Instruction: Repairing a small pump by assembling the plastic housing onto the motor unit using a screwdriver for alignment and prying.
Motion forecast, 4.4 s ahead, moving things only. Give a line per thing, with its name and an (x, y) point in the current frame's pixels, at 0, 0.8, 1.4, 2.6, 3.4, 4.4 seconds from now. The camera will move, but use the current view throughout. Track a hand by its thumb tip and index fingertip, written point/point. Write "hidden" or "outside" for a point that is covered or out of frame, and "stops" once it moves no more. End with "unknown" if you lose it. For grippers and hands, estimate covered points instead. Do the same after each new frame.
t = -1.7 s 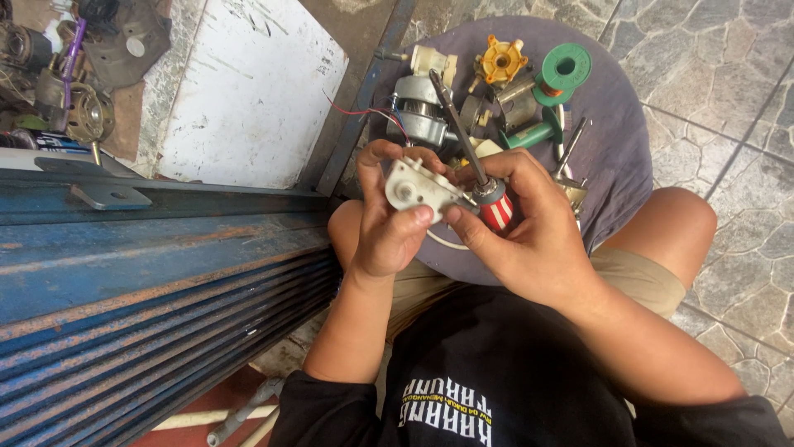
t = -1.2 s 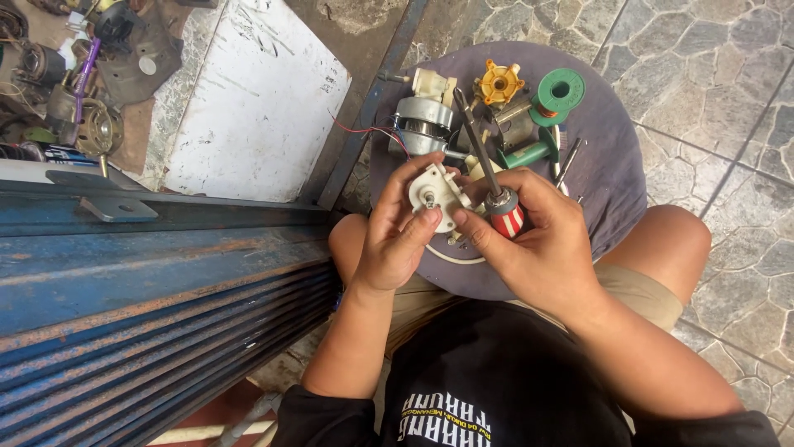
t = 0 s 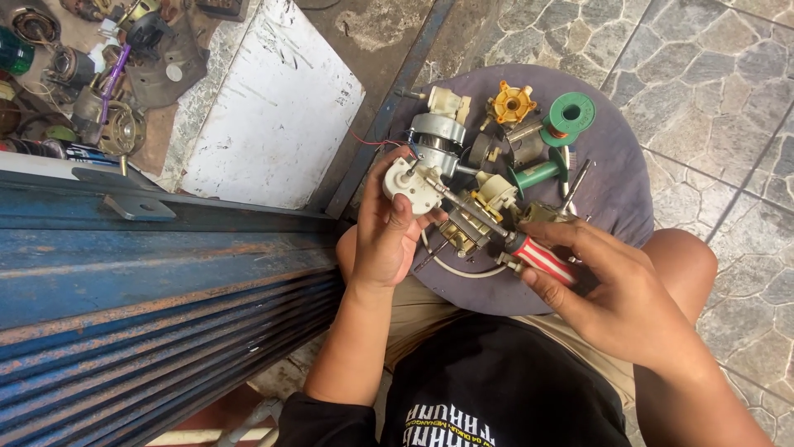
white plastic gearbox housing: (413, 185) (453, 222) (450, 223) (450, 245) (455, 228) (413, 256)
red and white handled screwdriver: (506, 236) (524, 194) (524, 215) (471, 265) (470, 253) (527, 236)
left hand: (403, 200)/(404, 153) (474, 243)/(447, 195) (474, 252)/(445, 189) (465, 277)/(447, 236) (473, 266)/(453, 211) (397, 262)/(421, 217)
right hand: (529, 280)/(533, 237) (506, 239)/(535, 212) (504, 239)/(539, 214) (479, 272)/(488, 256) (488, 264)/(494, 236) (534, 274)/(552, 211)

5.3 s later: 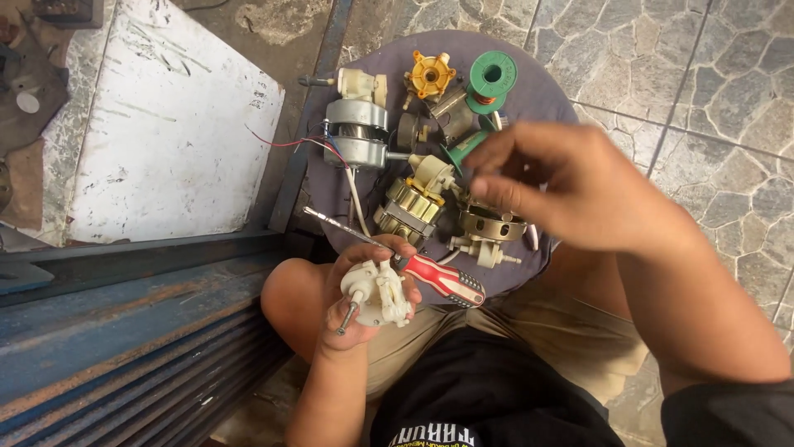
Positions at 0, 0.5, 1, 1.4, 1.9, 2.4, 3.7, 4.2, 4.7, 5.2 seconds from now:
white plastic gearbox housing: (375, 294) (370, 292) (364, 291) (365, 290) (367, 299) (366, 287) (387, 224) (397, 201) (395, 214) (395, 207)
red and white handled screwdriver: (397, 260) (389, 260) (385, 256) (386, 256) (390, 264) (391, 259) (392, 179) (395, 157) (393, 166) (399, 163)
left hand: (357, 302)/(385, 253) (350, 301)/(384, 256) (343, 299)/(382, 256) (346, 297)/(381, 255) (345, 305)/(382, 262) (346, 294)/(380, 250) (392, 239)/(398, 185) (408, 224)/(406, 165) (414, 234)/(407, 176) (417, 228)/(417, 166)
right hand: (480, 188)/(476, 179) (453, 81)/(408, 62) (404, 99)/(401, 76) (457, 71)/(444, 63) (446, 74)/(452, 77) (447, 68)/(439, 66) (430, 225)/(417, 216) (422, 192)/(415, 182) (424, 207)/(423, 190) (436, 206)/(430, 185)

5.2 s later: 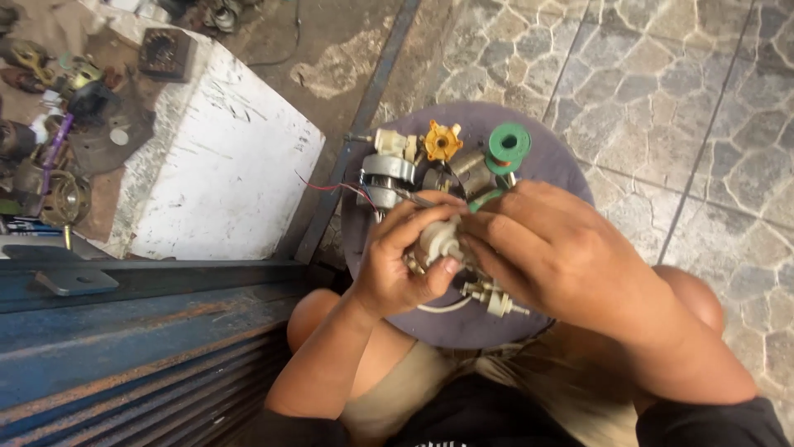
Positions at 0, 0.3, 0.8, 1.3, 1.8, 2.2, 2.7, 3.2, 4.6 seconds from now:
white plastic gearbox housing: (439, 243) (440, 228) (426, 216) (423, 226) (375, 216) (351, 199) (354, 200) (353, 194) (358, 207)
red and white handled screwdriver: (444, 207) (446, 190) (437, 187) (422, 194) (421, 181) (458, 200) (460, 202) (472, 198) (469, 200)
left hand: (455, 263)/(459, 211) (451, 248)/(459, 200) (438, 236)/(441, 191) (436, 245)/(442, 200) (368, 234)/(382, 179) (362, 216)/(339, 178) (369, 214)/(346, 178) (365, 210)/(341, 174) (376, 222)/(357, 188)
right hand: (476, 246)/(473, 229) (466, 224)/(478, 218) (453, 217)/(441, 196) (435, 218)/(436, 204) (467, 212)/(456, 180) (511, 227)/(502, 189) (513, 226)/(504, 187) (523, 225)/(512, 184) (521, 216)/(519, 180)

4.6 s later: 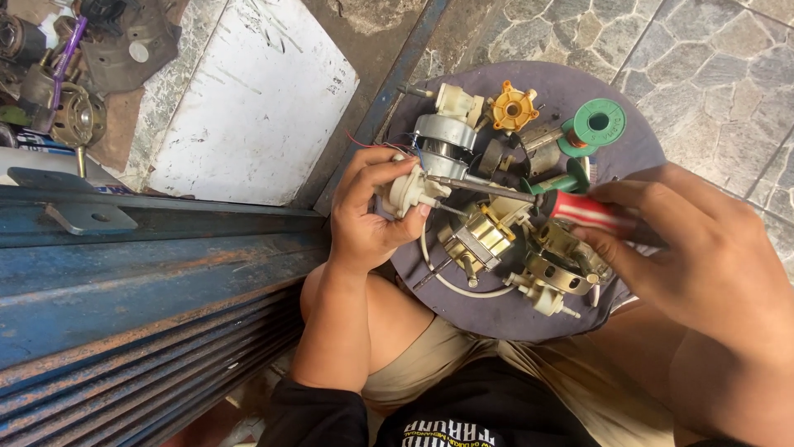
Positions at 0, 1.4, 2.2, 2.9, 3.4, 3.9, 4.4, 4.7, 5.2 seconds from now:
red and white handled screwdriver: (538, 201) (535, 211) (513, 241) (503, 274) (507, 278) (506, 276) (508, 284) (536, 261) (523, 264)
left hand: (425, 208)/(412, 167) (426, 204)/(414, 166) (400, 177)/(412, 175) (400, 193)/(406, 189) (405, 199)/(409, 196) (403, 199)/(406, 195) (411, 204)/(415, 201) (362, 178)/(387, 148) (364, 161)/(392, 147)
right hand: (598, 230)/(609, 189) (590, 242)/(597, 216) (536, 267)/(547, 229) (521, 343)/(552, 289) (527, 327)/(526, 298) (530, 314)/(521, 322) (515, 323)/(505, 286) (555, 333)/(545, 258) (562, 313)/(566, 266)

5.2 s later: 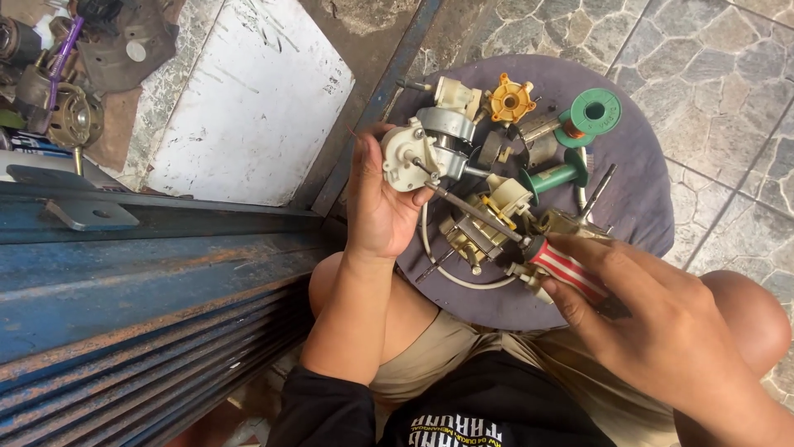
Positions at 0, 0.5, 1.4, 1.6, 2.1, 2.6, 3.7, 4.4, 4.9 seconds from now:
white plastic gearbox housing: (409, 158) (417, 167) (427, 178) (426, 180) (423, 189) (424, 184) (421, 181) (403, 171) (469, 180)
red and white handled screwdriver: (524, 242) (527, 245) (536, 228) (537, 225) (530, 247) (521, 238) (519, 237) (536, 239) (543, 163)
left hand: (363, 146)/(391, 131) (385, 154)/(409, 128) (406, 166)/(429, 147) (417, 174)/(430, 153) (412, 186)/(423, 170) (409, 172)/(423, 164) (412, 175)/(423, 165) (372, 166)/(402, 135) (472, 215)/(445, 124)
right hand: (563, 289)/(566, 242) (573, 292)/(572, 243) (568, 269)/(574, 226) (574, 259)/(574, 216) (547, 287)/(552, 244) (544, 265)/(557, 231) (540, 273)/(552, 253) (580, 276)/(565, 247) (539, 222)/(572, 179)

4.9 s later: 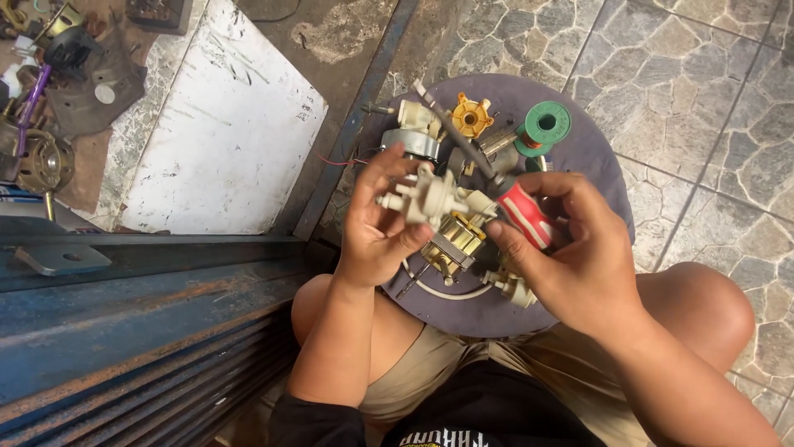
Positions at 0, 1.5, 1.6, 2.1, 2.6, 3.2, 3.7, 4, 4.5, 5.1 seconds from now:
white plastic gearbox housing: (426, 199) (387, 169) (392, 167) (388, 165) (363, 165) (356, 169) (326, 159) (331, 160) (349, 162) (362, 166)
red and white handled screwdriver: (493, 178) (527, 224) (519, 228) (516, 224) (568, 174) (520, 123) (467, 113) (466, 109) (465, 108) (464, 89)
left hand: (431, 232)/(398, 147) (386, 191)/(370, 139) (391, 195)/(373, 141) (387, 185)/(364, 138) (356, 181)/(350, 143) (346, 174)/(353, 152) (318, 167)/(317, 144) (324, 167)/(324, 143) (347, 163)/(337, 143) (359, 162)/(352, 141)
right hand: (495, 233)/(520, 190) (567, 280)/(571, 227) (565, 274)/(570, 229) (561, 265)/(561, 228) (594, 230)/(595, 192) (525, 134)/(534, 126) (501, 111)/(475, 104) (488, 112)/(477, 101) (495, 123)/(488, 117) (480, 98)/(465, 92)

